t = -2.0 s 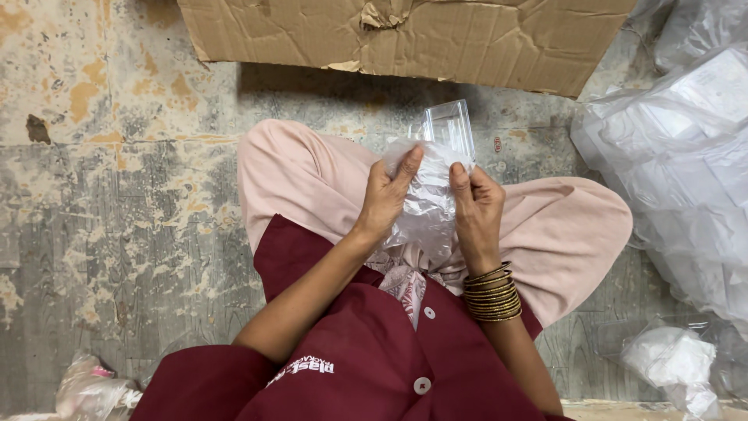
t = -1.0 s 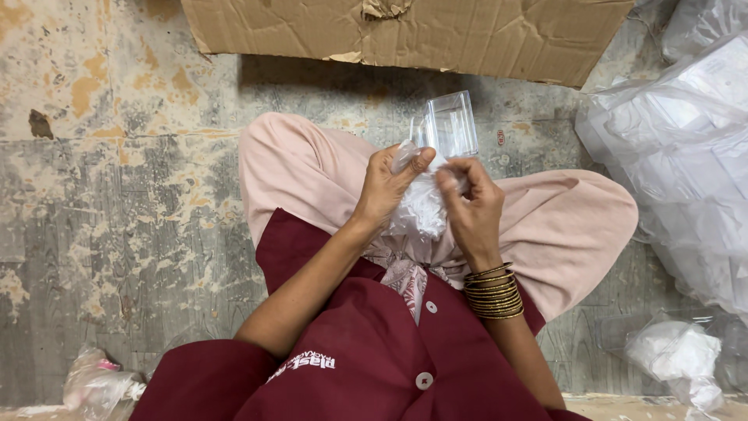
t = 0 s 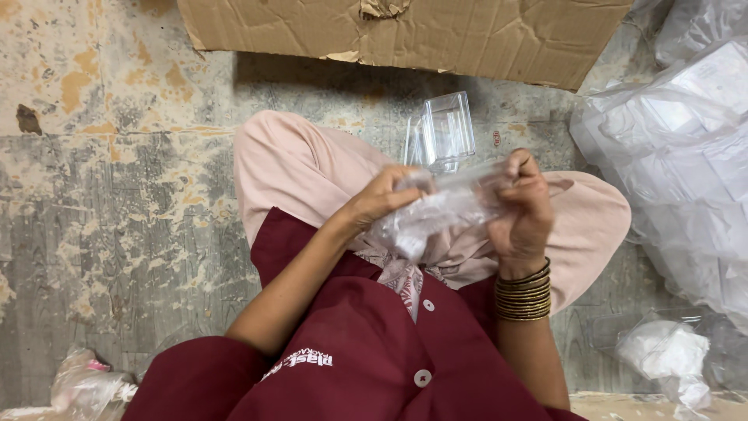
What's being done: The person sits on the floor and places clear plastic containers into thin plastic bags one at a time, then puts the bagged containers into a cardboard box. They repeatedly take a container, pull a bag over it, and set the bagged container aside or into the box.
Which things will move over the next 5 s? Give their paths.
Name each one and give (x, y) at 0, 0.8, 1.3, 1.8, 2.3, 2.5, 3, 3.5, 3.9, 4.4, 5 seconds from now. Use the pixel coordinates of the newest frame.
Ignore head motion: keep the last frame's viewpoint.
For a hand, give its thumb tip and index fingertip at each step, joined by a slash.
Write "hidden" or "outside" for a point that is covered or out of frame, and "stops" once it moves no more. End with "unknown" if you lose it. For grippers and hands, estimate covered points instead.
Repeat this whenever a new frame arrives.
bunch of thin plastic bags: (403, 228) (404, 150) (398, 140) (392, 203) (395, 219) (404, 220) (373, 203) (367, 190) (361, 178) (387, 197) (389, 185)
clear plastic container: (448, 131) (441, 142) (432, 149) (433, 162) (435, 172) (437, 174) (411, 169) (402, 194) (421, 215) outside hidden
thin clear plastic bag: (456, 199) (425, 139) (421, 142) (427, 162) (430, 171) (431, 176) (401, 174) (389, 194) (404, 212) outside hidden
left hand: (427, 191)/(433, 192) (414, 118)/(416, 109) (416, 117)/(410, 115) (408, 165)/(410, 143) (414, 178)/(413, 161) (411, 182)/(413, 151) (409, 180)/(423, 152) (399, 176)/(406, 157) (420, 186)/(424, 174) (391, 152)/(397, 159) (403, 141)/(399, 148)
right hand: (496, 179)/(503, 170) (469, 128)/(460, 107) (457, 131)/(452, 121) (458, 166)/(458, 149) (462, 179)/(464, 173) (466, 174)/(466, 167) (451, 164)/(450, 164) (441, 193)/(434, 171) (449, 227)/(446, 187) outside (442, 175)/(455, 124)

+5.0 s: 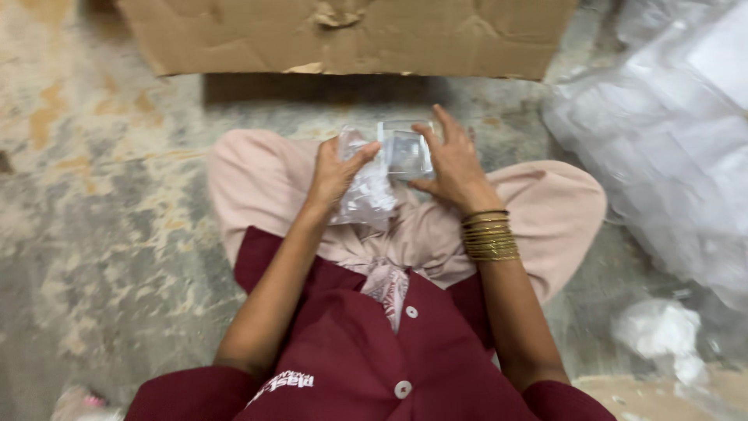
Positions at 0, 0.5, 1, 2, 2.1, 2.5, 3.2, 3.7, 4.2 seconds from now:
bunch of thin plastic bags: (365, 191) (373, 190) (399, 197) (365, 211) (362, 223) (363, 228) (371, 208) (373, 186) (365, 182)
thin clear plastic bag: hidden hidden hidden (424, 175) (411, 189) (400, 207) (401, 163) (400, 156) (395, 153)
left hand: (373, 146)/(371, 153) (376, 144)/(378, 146) (402, 152)/(406, 158) (381, 157)/(388, 149) (391, 157)/(397, 151) (394, 166)/(399, 170) (392, 149)/(390, 113) (388, 126)/(395, 115) (395, 116)/(389, 108)
right hand: (417, 175)/(423, 124) (419, 141)/(432, 123) (430, 147)/(424, 163) (452, 150)/(439, 166) (438, 154)/(432, 170) (435, 164)/(429, 174) (438, 147)/(433, 113) (434, 132)/(429, 119) (421, 133)/(425, 126)

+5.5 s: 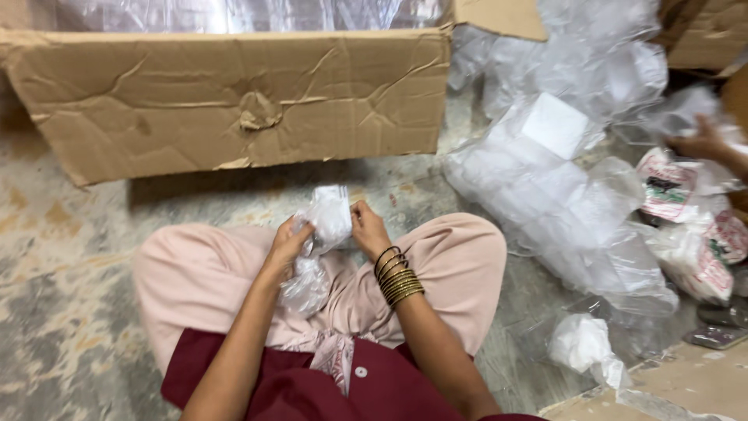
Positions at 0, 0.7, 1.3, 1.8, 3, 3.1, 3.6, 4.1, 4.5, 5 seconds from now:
bunch of thin plastic bags: (304, 284) (306, 278) (306, 271) (313, 274) (303, 275) (298, 275) (285, 289) (276, 290) (270, 286) (272, 300)
clear plastic container: (331, 214) (328, 209) (316, 216) (301, 226) (326, 197) (320, 196) (325, 221) (325, 222) (321, 243) (314, 259)
thin clear plastic bag: (328, 221) (325, 215) (310, 223) (299, 232) (325, 204) (317, 203) (325, 230) (322, 229) (315, 246) (310, 262)
left hand: (314, 219)/(318, 215) (316, 219)/(319, 213) (300, 210)/(311, 207) (317, 214)/(325, 211) (287, 202)/(295, 198) (291, 208)/(296, 198) (302, 238)/(299, 223) (299, 241)/(291, 221) (286, 220)/(285, 216) (291, 248)/(287, 235)
right hand: (350, 210)/(350, 208) (350, 208)/(350, 205) (341, 203)/(341, 204) (336, 204)/(329, 207) (347, 196)/(352, 198) (346, 196)/(350, 199) (341, 199)/(341, 189) (344, 194)/(330, 193) (331, 211)/(316, 218) (321, 221)/(311, 230)

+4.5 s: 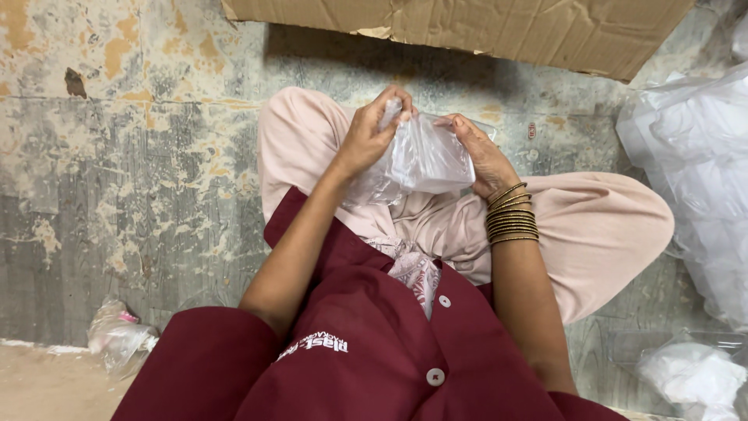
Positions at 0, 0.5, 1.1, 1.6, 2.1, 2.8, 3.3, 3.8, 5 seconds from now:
bunch of thin plastic bags: (372, 181) (369, 195) (374, 189) (363, 183) (367, 165) (390, 161) (425, 144) (426, 133) (414, 200)
clear plastic container: (435, 154) (420, 168) (417, 163) (414, 183) outside hidden hidden hidden hidden
thin clear plastic bag: (428, 156) (415, 171) (413, 163) (414, 181) outside hidden hidden hidden hidden
clear plastic container: hidden hidden hidden hidden hidden hidden hidden outside (458, 146)
left hand: (409, 118)/(408, 112) (402, 150)/(402, 134) (411, 132)/(417, 116) (438, 126)/(447, 109) (388, 97)/(385, 107) (402, 111)/(399, 112) (463, 77)/(456, 71) (459, 62)/(451, 56) (435, 131)/(445, 138)
right hand: (459, 122)/(438, 125) (442, 130)/(426, 137) (427, 156)/(423, 126) (427, 181)/(416, 155) outside outside outside outside (467, 165)/(497, 130)

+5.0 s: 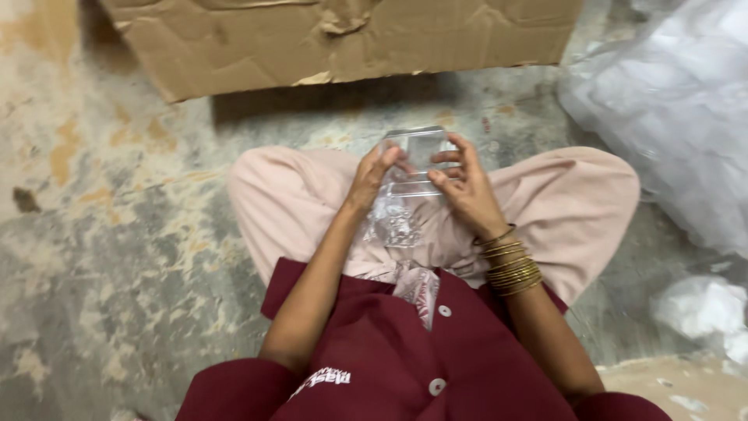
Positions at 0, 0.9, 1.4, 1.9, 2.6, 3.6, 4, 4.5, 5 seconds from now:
bunch of thin plastic bags: (392, 220) (404, 196) (411, 193) (420, 180) (420, 192) (425, 191) (425, 192) (421, 202) (413, 230)
clear plastic container: (417, 160) (430, 158) (438, 146) stops
left hand: (392, 151)/(404, 154) (398, 144)/(428, 127) (406, 141)/(431, 143) (422, 152)/(428, 148) (429, 158)/(431, 156) (431, 161)/(428, 167) (430, 161)/(433, 154) (430, 161)/(433, 158) (436, 192)/(440, 195)
right hand: (430, 176)/(448, 135) (419, 168)/(434, 148) (456, 148)/(448, 158) (456, 159)/(453, 163) (444, 169)/(439, 171) (455, 165)/(450, 161) (457, 162)/(455, 171) (445, 168)/(444, 168) (488, 169)/(488, 155)

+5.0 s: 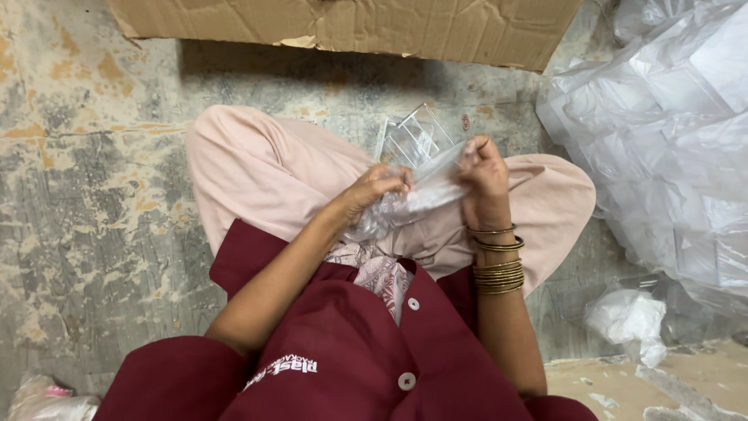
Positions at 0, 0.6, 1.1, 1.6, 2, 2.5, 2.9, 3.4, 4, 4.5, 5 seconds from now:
bunch of thin plastic bags: (380, 216) (346, 191) (352, 182) (368, 159) (352, 162) (367, 179) (367, 173) (335, 176) hidden hidden (369, 177)
clear plastic container: (417, 138) (420, 129) (429, 121) (439, 106) (408, 141) (404, 136) (405, 122) (374, 137) (383, 147) (370, 200) outside
thin clear plastic bag: (435, 185) (387, 147) (396, 154) (401, 157) (382, 162) (398, 146) (402, 130) (367, 143) (378, 150) (348, 192) outside
left hand: (408, 182)/(412, 185) (377, 132)/(382, 102) (386, 122)/(398, 107) (389, 117)/(401, 110) (389, 118)/(390, 113) (384, 137)/(381, 122) (377, 127)/(384, 121) (377, 125)/(384, 122) (385, 118)/(387, 120) (380, 147)/(378, 153) (383, 139)/(377, 146)
right hand: (461, 165)/(463, 152) (425, 136)/(426, 94) (435, 131)/(424, 109) (434, 139)/(423, 118) (425, 142)/(417, 129) (426, 143)/(431, 134) (425, 131)/(419, 124) (412, 125)/(406, 133) (419, 117)/(417, 120) (366, 214)/(390, 158) outside

